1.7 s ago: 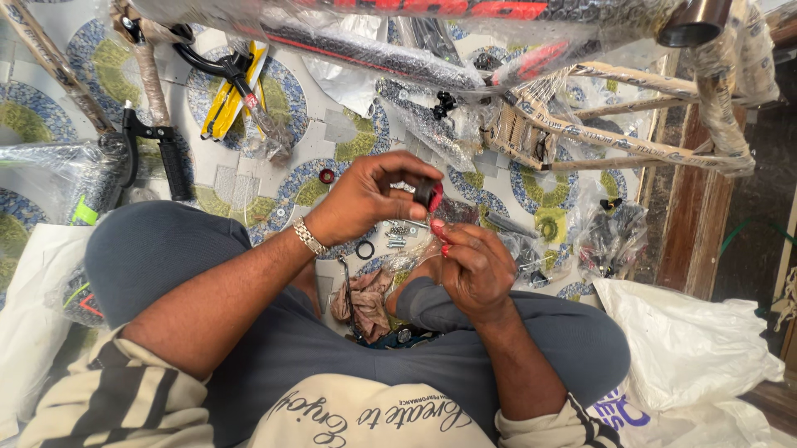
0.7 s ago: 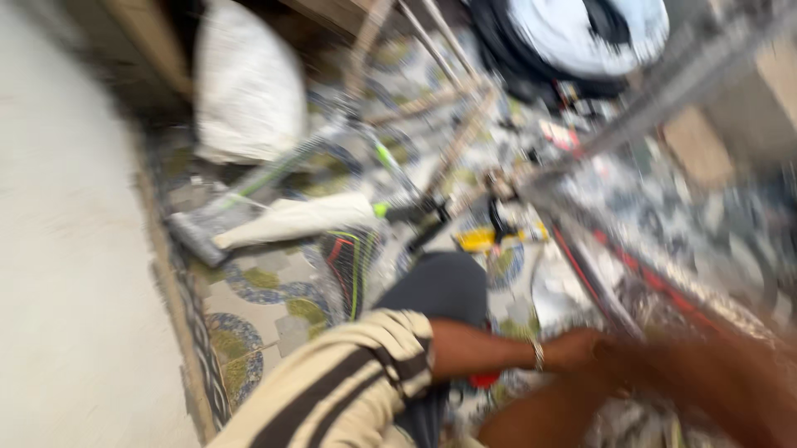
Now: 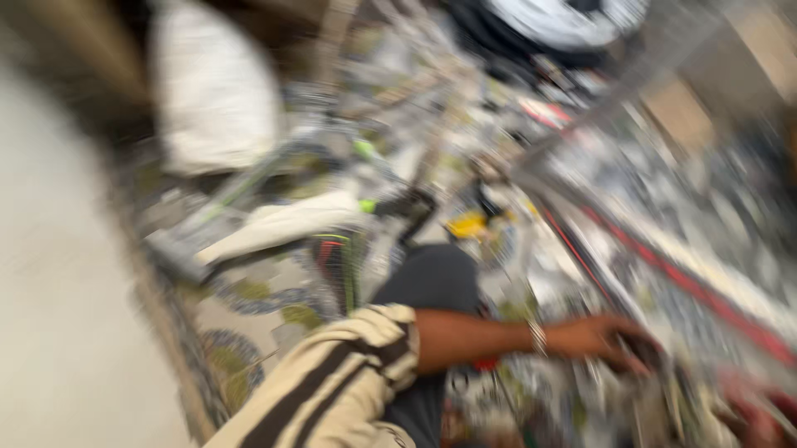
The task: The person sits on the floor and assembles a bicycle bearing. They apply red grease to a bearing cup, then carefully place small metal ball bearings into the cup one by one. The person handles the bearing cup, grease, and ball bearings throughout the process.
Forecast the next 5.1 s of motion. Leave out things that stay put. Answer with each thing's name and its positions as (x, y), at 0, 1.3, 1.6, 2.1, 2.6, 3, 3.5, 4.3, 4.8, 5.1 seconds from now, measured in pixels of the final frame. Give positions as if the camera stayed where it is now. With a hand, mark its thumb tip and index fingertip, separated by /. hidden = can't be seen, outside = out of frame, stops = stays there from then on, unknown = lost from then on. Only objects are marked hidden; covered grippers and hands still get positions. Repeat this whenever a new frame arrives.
black bearing cup: hidden (647, 396) (638, 390) (632, 388) (623, 375) (623, 392) (617, 416) (615, 432) (613, 436) (619, 425)
left hand: (644, 369)/(665, 356) (632, 394)/(662, 375) (625, 392)/(650, 377) (618, 393)/(644, 375) (613, 386)/(639, 371) (608, 395)/(636, 382) (597, 412)/(634, 407) (598, 432)/(626, 429) (598, 438)/(626, 434) (601, 430)/(626, 416)

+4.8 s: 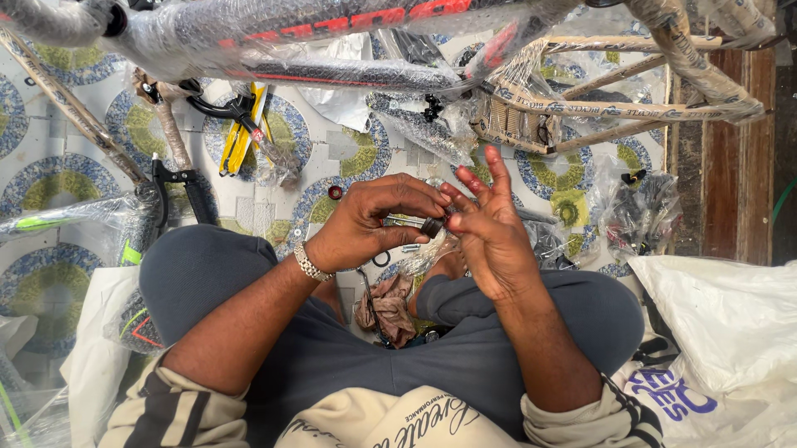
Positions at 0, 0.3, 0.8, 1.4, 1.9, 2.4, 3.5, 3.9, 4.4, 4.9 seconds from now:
black bearing cup: (432, 227) (428, 212) (420, 202) (414, 201) (413, 198) (412, 199) (390, 169) (398, 169) (393, 165) (408, 163)
left hand: (426, 242)/(437, 215) (420, 234)/(425, 198) (411, 223)/(419, 186) (405, 223)/(416, 186) (404, 216)/(408, 184) (398, 216)/(410, 179) (387, 191)/(385, 148) (399, 190)/(398, 152) (396, 187)/(394, 148) (412, 185)/(406, 144)
right hand: (459, 217)/(491, 148) (474, 203)/(544, 140) (447, 221)/(517, 153) (433, 234)/(420, 209) (425, 253)/(422, 202) (436, 231)/(417, 204) (385, 264)/(378, 228) (350, 247)/(351, 232) (355, 252)/(359, 240) (372, 229)/(375, 226)

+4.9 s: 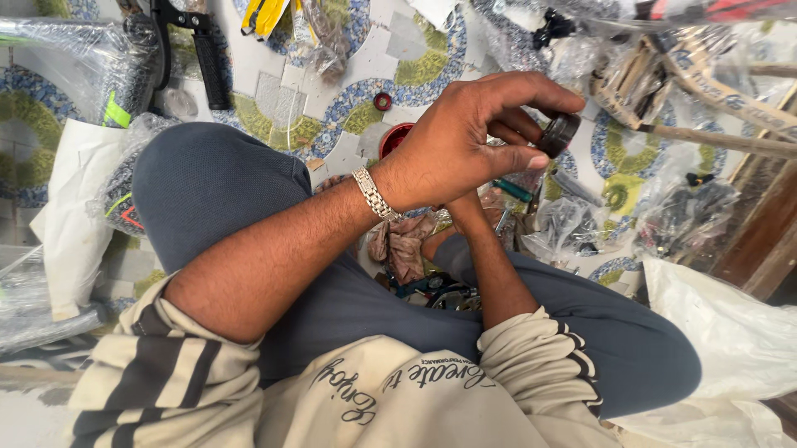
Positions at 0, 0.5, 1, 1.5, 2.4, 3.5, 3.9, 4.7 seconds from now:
black bearing cup: (558, 133) (562, 148) (567, 149) (552, 180) (551, 197) (543, 170) (548, 174) (533, 167)
left hand: (545, 162)/(573, 107) (548, 171)/(579, 121) (553, 176)/(582, 123) (528, 206)/(582, 151) (523, 220)/(576, 174) (522, 183)/(567, 137) (526, 163)/(539, 148) (520, 182)/(550, 147)
right hand: (422, 164)/(424, 158) (423, 194)/(435, 174) (432, 194)/(446, 177) (555, 277)/(589, 226) (534, 230)/(571, 212) (601, 335)/(596, 222) (505, 253)/(569, 187) (491, 229)/(528, 190)

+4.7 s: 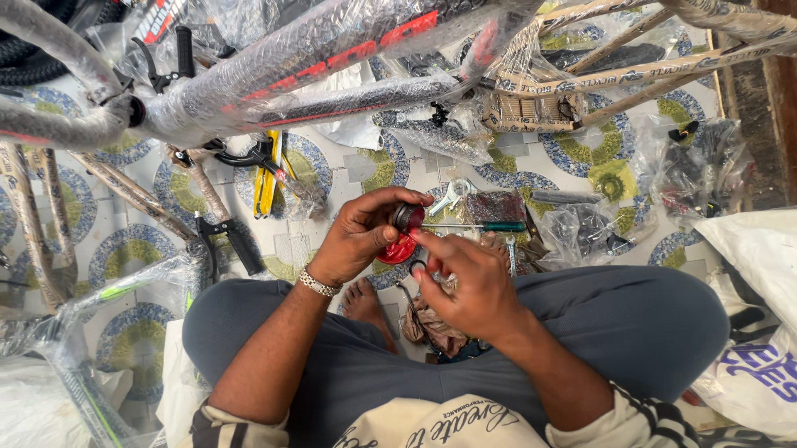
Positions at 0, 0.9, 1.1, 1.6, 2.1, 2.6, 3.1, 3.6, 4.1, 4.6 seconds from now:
black bearing cup: (406, 218) (412, 221) (410, 217) (412, 215) (403, 201) (416, 218) (426, 223) (423, 210) (434, 232) (426, 224)
left hand: (396, 232)/(415, 199) (396, 237)/(403, 220) (396, 233)/(399, 199) (400, 229)/(397, 157) (396, 218)/(379, 145) (402, 227)/(396, 155) (413, 231)/(406, 161) (414, 221)/(394, 149) (424, 246)/(420, 166) (418, 238)/(411, 162)
right hand: (420, 273)/(418, 233) (421, 264)/(417, 227) (404, 301)/(414, 222) (427, 278)/(440, 209) (432, 291)/(421, 241) (536, 269)/(428, 223) (433, 340)/(484, 227) (571, 293)/(497, 190) (611, 256)/(493, 211) (670, 307)/(594, 198)

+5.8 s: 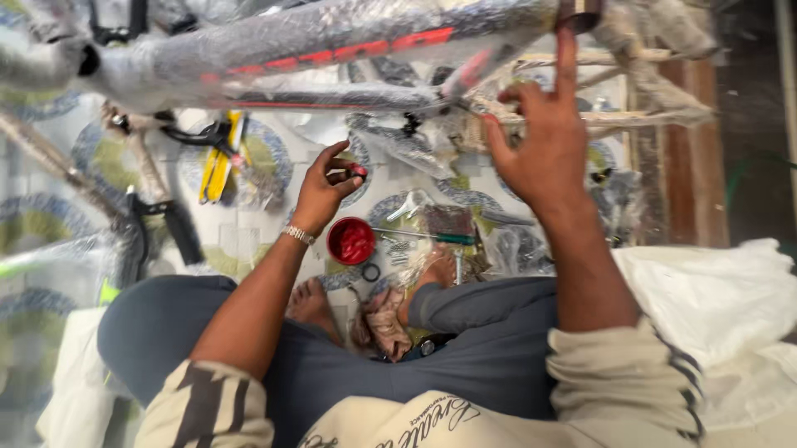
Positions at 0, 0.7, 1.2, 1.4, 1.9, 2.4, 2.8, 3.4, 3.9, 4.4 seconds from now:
black bearing cup: (356, 173) (352, 173) (341, 180) hidden hidden hidden hidden hidden hidden hidden
left hand: (364, 183)/(351, 140) (365, 176)/(362, 139) (349, 177)/(349, 139) (353, 176)/(352, 133) (355, 210)/(372, 155) (394, 224)/(413, 170) (409, 229)/(431, 177) (413, 230)/(436, 183) (413, 234)/(435, 187) (420, 242)/(440, 195)
right hand: (498, 117)/(514, 99) (512, 120)/(570, 42) (529, 101)/(558, 33) (528, 91)/(556, 34) (514, 108)/(598, 22) (555, 32)/outside (570, 46)/(692, 1) (565, 51)/(692, 18) (711, 124)/(642, 11) (520, 75)/outside

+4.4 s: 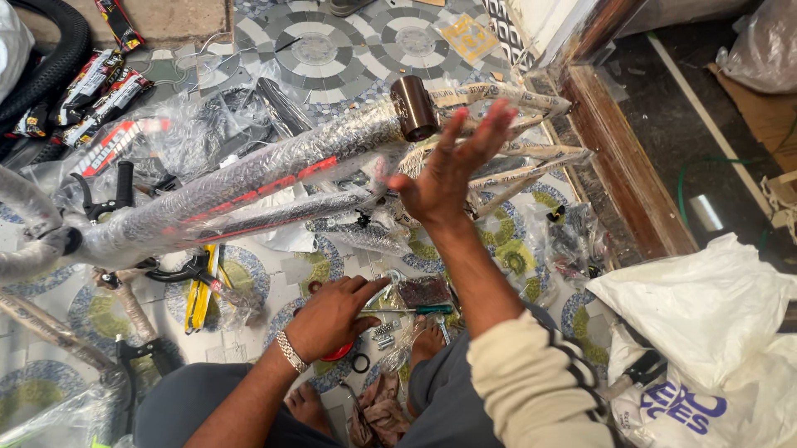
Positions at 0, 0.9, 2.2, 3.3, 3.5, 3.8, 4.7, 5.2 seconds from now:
pinkish-beige cloth rag: (380, 409) (380, 409) (380, 409) (380, 409) (380, 409) (391, 409) (381, 349) (413, 343)
left hand: (377, 324)/(385, 277) (375, 338)/(386, 292) (346, 328)/(357, 291) (300, 370)/(300, 336) (310, 380)/(309, 348) (400, 440)/(396, 425) (375, 364)/(375, 339) (381, 370)/(370, 334)
right hand: (392, 180)/(466, 107) (379, 181)/(427, 130) (660, 360)/(663, 350) unknown

